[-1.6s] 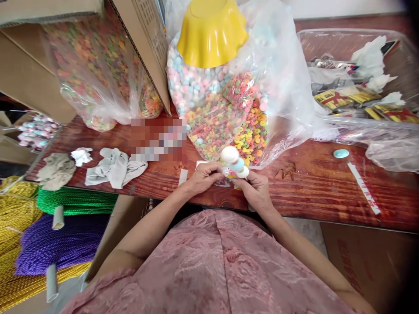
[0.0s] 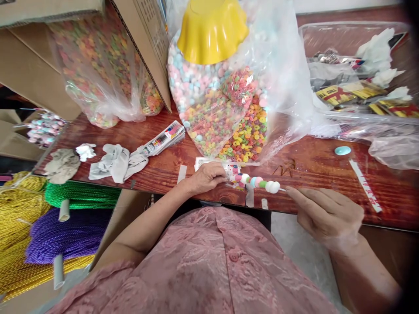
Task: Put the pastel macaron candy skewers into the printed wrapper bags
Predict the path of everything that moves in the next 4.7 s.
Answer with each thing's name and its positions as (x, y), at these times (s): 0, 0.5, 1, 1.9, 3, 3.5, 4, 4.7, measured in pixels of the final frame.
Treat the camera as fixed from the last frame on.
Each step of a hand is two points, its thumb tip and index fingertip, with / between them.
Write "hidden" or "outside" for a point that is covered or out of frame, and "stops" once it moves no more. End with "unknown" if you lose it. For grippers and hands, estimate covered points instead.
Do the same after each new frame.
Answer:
pastel macaron candy skewer: (256, 182) (258, 185) (263, 153) (228, 147) (245, 143) (257, 169) (261, 174) (253, 180)
left hand: (228, 179)/(222, 184) (227, 178)/(222, 182) (223, 172)/(218, 175) (219, 172)/(220, 174) (225, 170)/(223, 172) (227, 170)/(224, 174) (228, 172)/(219, 175) (228, 175)/(220, 177)
right hand: (299, 201)/(280, 193) (300, 202)/(284, 196) (268, 177)/(268, 172) (234, 169)/(234, 173) (262, 162)/(261, 161) (284, 182)/(280, 182) (288, 188)/(287, 186) (282, 194)/(278, 192)

